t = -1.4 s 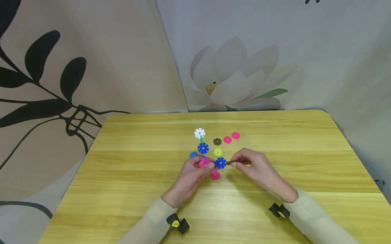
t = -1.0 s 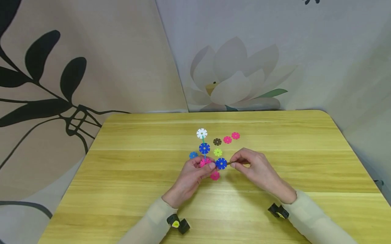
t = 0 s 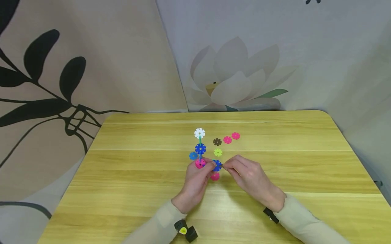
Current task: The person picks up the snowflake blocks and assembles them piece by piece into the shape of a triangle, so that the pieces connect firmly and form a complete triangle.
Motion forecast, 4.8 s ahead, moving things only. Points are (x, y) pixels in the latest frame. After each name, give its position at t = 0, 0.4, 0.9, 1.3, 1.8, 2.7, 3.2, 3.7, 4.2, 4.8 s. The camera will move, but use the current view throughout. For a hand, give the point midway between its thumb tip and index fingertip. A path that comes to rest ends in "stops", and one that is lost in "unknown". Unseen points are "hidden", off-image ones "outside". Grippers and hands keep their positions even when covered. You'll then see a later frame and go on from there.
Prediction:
multicolored snowflake block assembly: (203, 159) (198, 158) (191, 156) (189, 156) (189, 156) (194, 156) (197, 156) (200, 157) stops
brown snowflake block: (224, 167) (220, 165) (212, 161) (209, 161) (210, 160) (216, 161) (218, 162) (221, 164) stops
pink snowflake block: (215, 176) (215, 176) (215, 176) (214, 176) (215, 177) (226, 167) (229, 163) (229, 165) (229, 166) (227, 168)
left hand: (211, 164) (207, 162) (198, 160) (195, 159) (195, 159) (200, 159) (203, 160) (206, 162) (211, 166) (211, 165)
right hand: (221, 168) (219, 167) (214, 170) (208, 175) (210, 178) (220, 167) (225, 164) (224, 166) (225, 167) (221, 168)

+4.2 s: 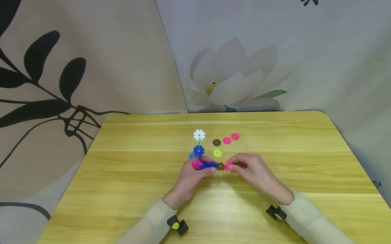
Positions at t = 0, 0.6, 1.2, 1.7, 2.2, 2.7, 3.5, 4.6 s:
multicolored snowflake block assembly: (201, 159) (200, 159) (198, 160) (191, 159) (190, 160) (190, 159) (193, 159) (196, 157)
brown snowflake block: (221, 166) (219, 167) (217, 167) (208, 166) (207, 166) (208, 167) (211, 166) (215, 164)
pink snowflake block: (229, 166) (227, 168) (225, 166) (216, 166) (216, 167) (216, 167) (219, 166) (223, 164)
yellow snowflake block: (218, 153) (218, 153) (218, 153) (218, 153) (218, 153) (216, 153) (226, 158) (236, 162)
left hand: (210, 166) (210, 165) (209, 166) (199, 165) (198, 166) (198, 166) (201, 166) (204, 163)
right hand: (224, 167) (221, 168) (219, 166) (220, 157) (215, 153) (212, 153) (220, 157) (232, 161)

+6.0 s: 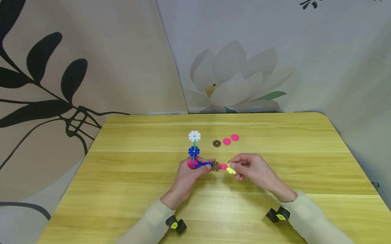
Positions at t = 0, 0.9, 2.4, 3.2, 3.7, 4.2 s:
yellow snowflake block: (232, 168) (229, 169) (225, 163) stops
pink snowflake block: (235, 138) (235, 138) (235, 138) (235, 139) (237, 143) (240, 146)
left hand: (206, 165) (206, 167) (199, 162) stops
right hand: (227, 166) (224, 165) (230, 136) (232, 138) (236, 141) (238, 145)

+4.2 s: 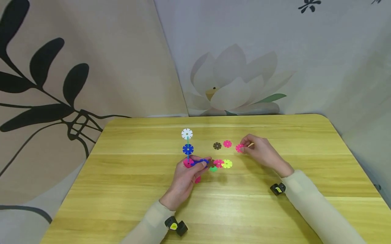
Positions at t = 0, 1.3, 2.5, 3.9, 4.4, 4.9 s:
brown snowflake block: (211, 163) (211, 162) (213, 163) (215, 168) (214, 169) (213, 171)
pink snowflake block: (219, 163) (219, 162) (220, 163) (222, 169) stops
yellow snowflake block: (227, 164) (227, 161) (228, 163) (230, 172) (229, 172) hidden
pink snowflake block: (240, 148) (240, 161) (236, 163) (237, 166) stops
left hand: (201, 163) (200, 161) (202, 163) (204, 162) (193, 150) (186, 148)
right hand: (238, 147) (238, 160) (233, 163) (219, 168) stops

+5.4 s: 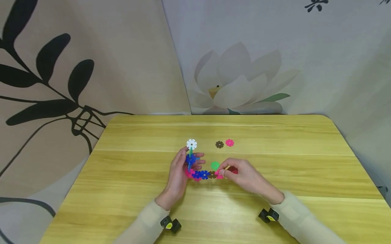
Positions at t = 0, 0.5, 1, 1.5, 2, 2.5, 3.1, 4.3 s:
multicolored snowflake block assembly: (197, 170) (192, 178) (187, 181) (186, 183) (185, 183) (188, 181) (195, 177) (203, 177)
brown snowflake block: (212, 175) (206, 183) (200, 187) (198, 189) (198, 190) (201, 187) (208, 184) (217, 182)
pink snowflake block: (219, 175) (213, 183) (207, 187) (206, 190) (205, 190) (208, 189) (216, 186) (224, 184)
yellow snowflake block: hidden hidden hidden (213, 192) (212, 191) (216, 191) (223, 188) (230, 185)
pink snowflake block: (233, 171) (226, 177) (223, 184) (221, 192) (220, 192) (223, 192) (230, 190) (238, 187)
pink snowflake block: (197, 178) (197, 178) (197, 178) (197, 178) (197, 177) (203, 176) (214, 171) (214, 163)
left hand: (185, 149) (183, 154) (178, 158) (177, 161) (177, 161) (180, 158) (186, 155) (196, 156)
right hand: (215, 173) (207, 180) (203, 185) (199, 176) (193, 176) (199, 175) (210, 170) (209, 160)

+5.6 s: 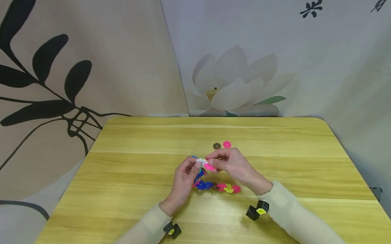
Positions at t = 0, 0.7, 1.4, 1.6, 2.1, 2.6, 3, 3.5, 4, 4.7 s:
multicolored snowflake block assembly: (203, 181) (196, 179) (193, 179) (193, 179) (193, 178) (195, 178) (196, 177) (199, 177) (201, 178) (203, 179)
brown snowflake block: (215, 186) (208, 183) (206, 184) (206, 184) (206, 183) (208, 182) (209, 182) (212, 182) (213, 183) (215, 185)
pink snowflake block: (222, 188) (215, 185) (213, 184) (213, 184) (213, 184) (215, 183) (216, 183) (218, 183) (220, 183) (222, 185)
yellow snowflake block: (229, 188) (222, 185) (220, 185) (220, 185) (220, 184) (222, 183) (223, 183) (225, 183) (227, 183) (229, 186)
pink snowflake block: (236, 189) (229, 185) (227, 185) (228, 185) (228, 184) (229, 183) (230, 183) (232, 183) (234, 183) (237, 185)
pink snowflake block: (210, 167) (199, 160) (196, 160) (196, 161) (196, 160) (198, 159) (199, 158) (202, 158) (204, 159) (207, 161)
light blue snowflake block: hidden hidden hidden hidden (201, 155) (207, 156) (212, 157) (215, 159) (214, 161) (216, 163)
left hand: (198, 164) (187, 158) (184, 158) (184, 159) (184, 158) (186, 158) (187, 157) (191, 157) (194, 158) (198, 159)
right hand: (204, 161) (204, 154) (191, 158) (191, 159) (193, 158) (202, 156) (207, 158) (210, 160) (209, 162) (211, 163)

